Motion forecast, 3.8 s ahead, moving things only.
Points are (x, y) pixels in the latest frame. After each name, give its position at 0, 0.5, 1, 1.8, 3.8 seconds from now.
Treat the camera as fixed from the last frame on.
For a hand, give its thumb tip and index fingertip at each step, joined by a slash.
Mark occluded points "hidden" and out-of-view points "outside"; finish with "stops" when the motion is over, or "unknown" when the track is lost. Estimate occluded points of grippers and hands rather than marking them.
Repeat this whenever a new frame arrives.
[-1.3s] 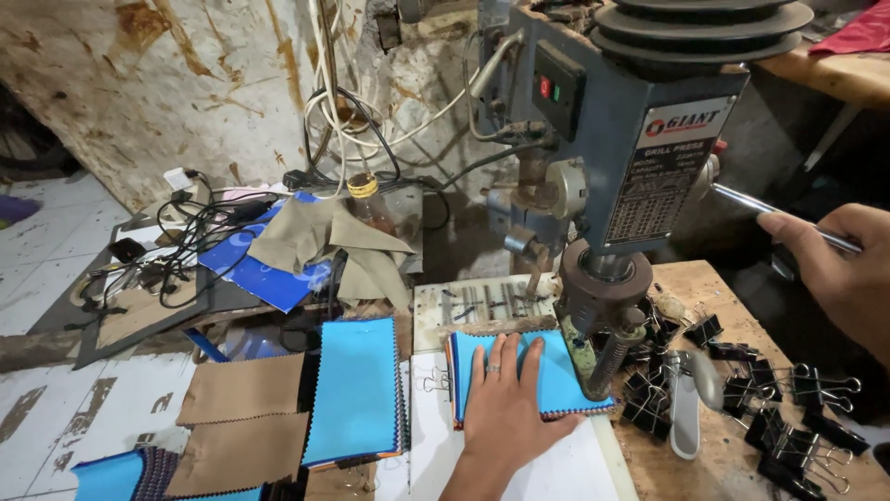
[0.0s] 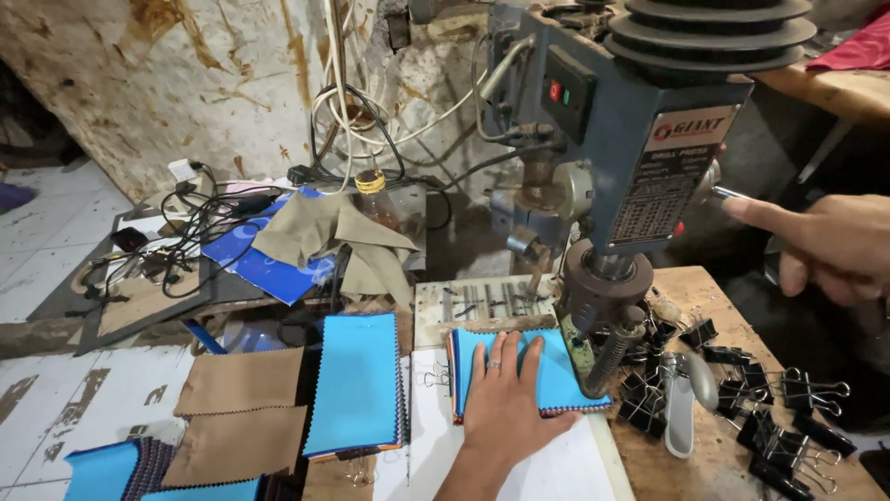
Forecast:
drill press feed handle with chrome spokes and red knobs: (720, 192) (722, 198) (720, 200) (718, 204) (742, 171)
left hand: (581, 414)/(537, 338) (581, 414)/(537, 340) (579, 415)/(535, 340) (580, 415)/(535, 340) (829, 160)/(747, 107)
right hand: (730, 198)/(797, 298) (757, 208)/(782, 268) (754, 218)/(772, 271) (753, 225)/(774, 285) outside

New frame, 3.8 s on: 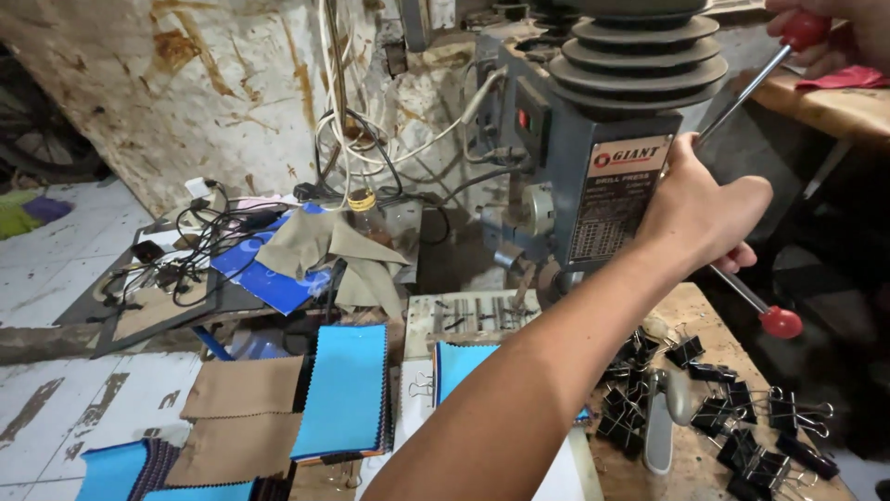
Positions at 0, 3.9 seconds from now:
left hand: (741, 193)/(687, 139) (492, 398)/(486, 375)

